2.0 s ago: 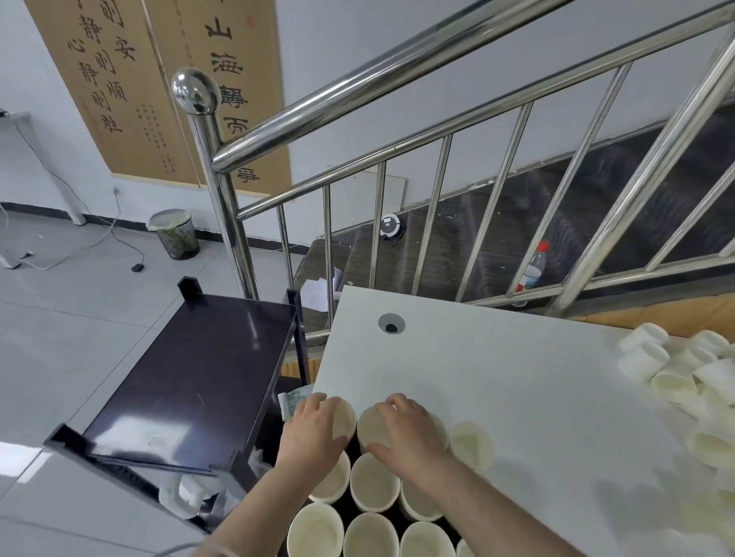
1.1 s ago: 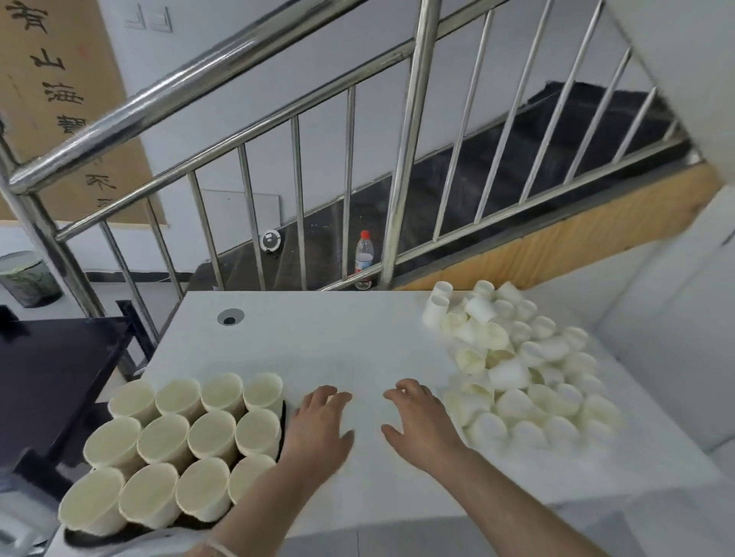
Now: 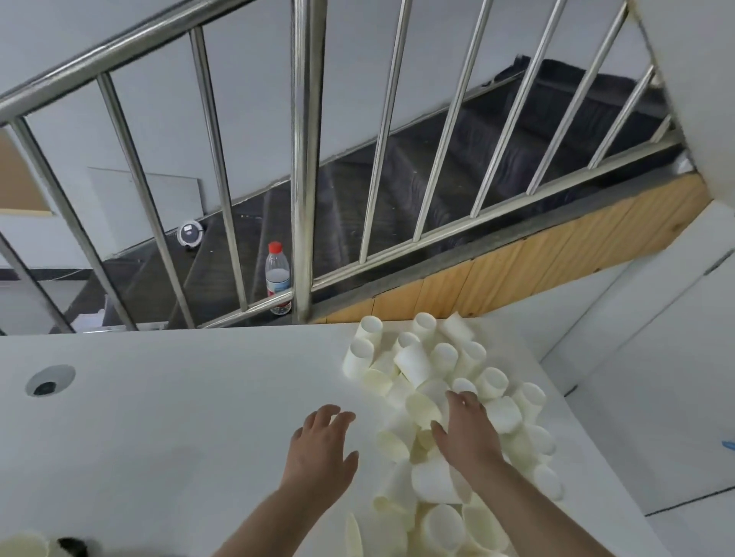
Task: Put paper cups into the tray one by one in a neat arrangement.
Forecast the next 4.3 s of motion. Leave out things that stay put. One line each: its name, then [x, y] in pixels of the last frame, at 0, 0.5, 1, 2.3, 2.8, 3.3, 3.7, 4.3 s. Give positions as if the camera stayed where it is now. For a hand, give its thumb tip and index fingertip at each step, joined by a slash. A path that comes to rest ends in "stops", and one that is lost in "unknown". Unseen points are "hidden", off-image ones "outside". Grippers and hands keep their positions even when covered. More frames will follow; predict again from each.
white paper cup: [427, 403] [429, 401] [364, 429] [319, 440] [320, 439] [317, 453] [268, 550] outside
white paper cup: [397, 439] [397, 439] hidden [373, 431] [364, 432] [362, 445] [324, 538] outside
left hand: [358, 440]/[355, 401] [373, 429]/[368, 391] [375, 440]/[362, 384] [318, 452]/[317, 404] [321, 447]/[321, 402] [315, 468]/[316, 416] outside/[263, 507] outside
right hand: [432, 416]/[446, 390] [451, 399]/[444, 382] [376, 418]/[365, 417] [388, 419]/[382, 412] [365, 443]/[353, 402] [361, 459]/[350, 408] outside/[304, 482] outside

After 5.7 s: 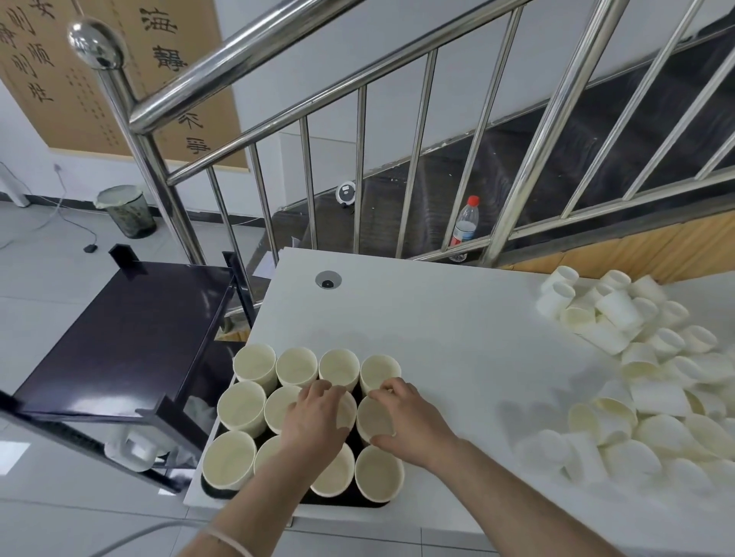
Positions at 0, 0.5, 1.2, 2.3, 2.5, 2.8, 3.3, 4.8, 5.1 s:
white paper cup: [619, 311] [619, 311] [619, 311] [621, 303] [615, 299] [607, 302] [543, 309] [523, 311] [523, 311]
white paper cup: [555, 300] [555, 300] [555, 300] [555, 300] [555, 300] [555, 300] [555, 300] [552, 308] [553, 317]
left hand: [348, 419]/[346, 378] [438, 419]/[436, 375] [633, 405]/[625, 364] [582, 313]/[572, 289] [600, 304]/[577, 283] [616, 300]/[589, 284] [541, 321]/[535, 290] [573, 315]/[549, 281] [575, 318]/[563, 285]
right hand: [372, 431]/[367, 386] [466, 430]/[461, 382] [672, 420]/[668, 380] [617, 312]/[630, 293] [611, 311]/[618, 285] [601, 318]/[599, 293] [590, 314]/[587, 291] [588, 286]/[586, 285] [575, 292]/[578, 291]

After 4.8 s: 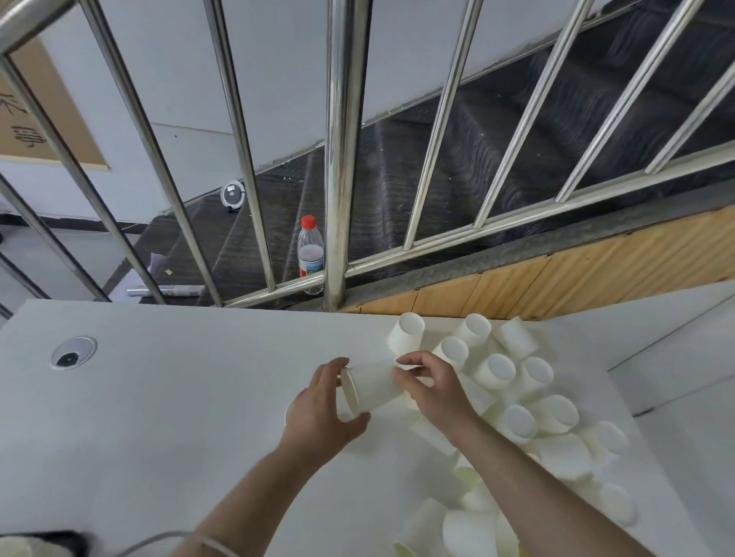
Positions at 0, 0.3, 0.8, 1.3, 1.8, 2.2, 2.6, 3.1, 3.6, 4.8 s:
white paper cup: [293, 415] [293, 415] [309, 418] [325, 422] [290, 504] outside outside outside outside outside
white paper cup: [371, 386] [369, 400] [378, 416] [372, 425] [358, 473] outside outside outside outside outside
left hand: [370, 416]/[347, 360] [373, 419]/[367, 364] [346, 431]/[334, 375] [323, 436]/[328, 385] [295, 510]/[299, 437] outside outside outside outside outside
right hand: [396, 367]/[397, 363] [371, 382]/[380, 377] [398, 406]/[389, 406] [371, 443]/[363, 392] [358, 506]/[348, 434] outside outside outside outside outside

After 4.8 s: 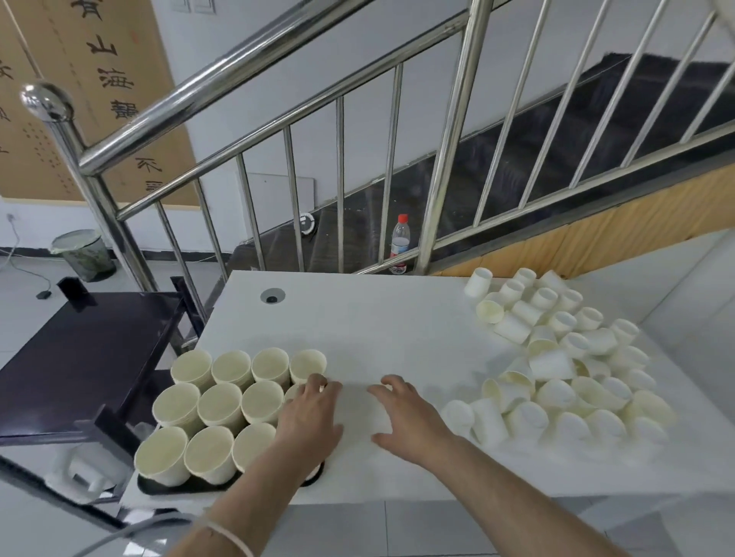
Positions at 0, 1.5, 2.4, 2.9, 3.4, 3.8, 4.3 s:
white paper cup: [491, 308] [491, 308] [494, 297] [469, 317] [460, 329] [460, 328] [472, 327]
left hand: [342, 416]/[339, 381] [484, 314]/[477, 295] [479, 310]/[466, 289] [478, 317]/[467, 290] [463, 330]/[460, 305] [464, 331]/[460, 305] [478, 330]/[468, 302]
right hand: [372, 430]/[368, 379] [515, 310]/[519, 303] [508, 292]/[519, 290] [491, 300]/[489, 307] [501, 329]/[498, 314] [501, 329]/[494, 307] [511, 332]/[499, 306]

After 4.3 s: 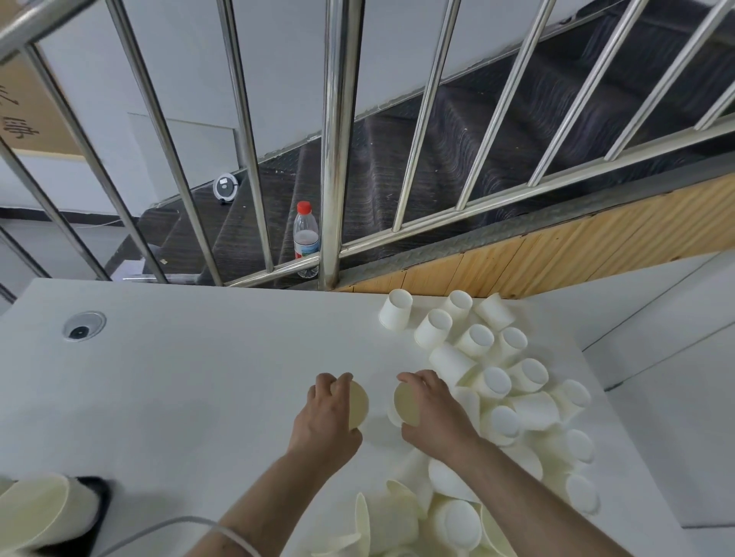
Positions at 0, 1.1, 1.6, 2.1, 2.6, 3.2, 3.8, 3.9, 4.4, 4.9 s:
white paper cup: [353, 405] outside outside outside outside outside outside outside hidden hidden
white paper cup: [408, 403] outside outside outside outside outside outside outside hidden hidden
white paper cup: [452, 479] [452, 479] [452, 479] [452, 479] [452, 479] [452, 479] [452, 479] [452, 479] [463, 475] [464, 449]
left hand: [354, 422]/[349, 370] outside outside outside outside outside outside outside [422, 490]/[419, 443] [418, 474]/[415, 429]
right hand: [407, 421]/[399, 371] outside outside outside outside outside outside outside [472, 515]/[481, 440] [466, 474]/[466, 412]

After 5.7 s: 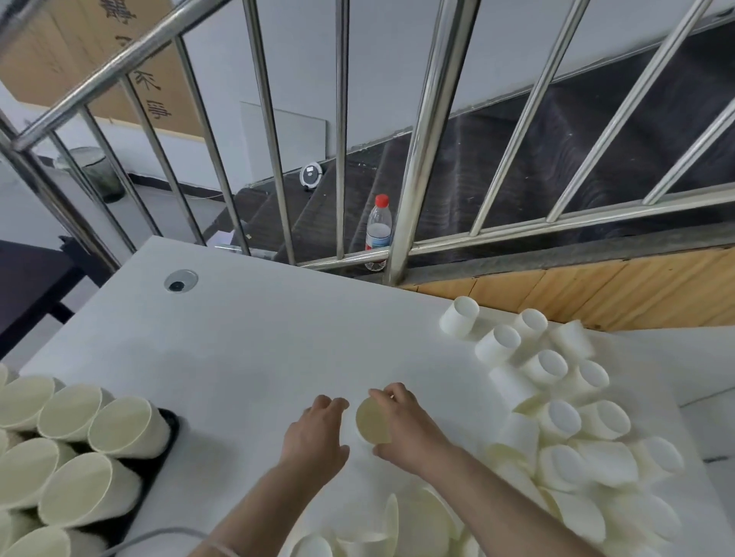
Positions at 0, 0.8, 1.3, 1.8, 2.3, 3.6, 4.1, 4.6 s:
white paper cup: [376, 420] [385, 405] [383, 404] [391, 411] [394, 414] [118, 544] outside outside
white paper cup: [516, 387] [508, 383] [493, 383] [447, 406] [447, 420] outside outside outside
left hand: [347, 436]/[348, 392] [389, 415]/[399, 370] [389, 413]/[397, 368] [398, 425]/[404, 373] [396, 427]/[406, 380] outside/[86, 516] outside outside
right hand: [375, 442]/[368, 385] [504, 401]/[517, 379] [495, 403]/[507, 372] [445, 419]/[447, 373] [446, 433]/[441, 385] outside/[156, 530] outside outside

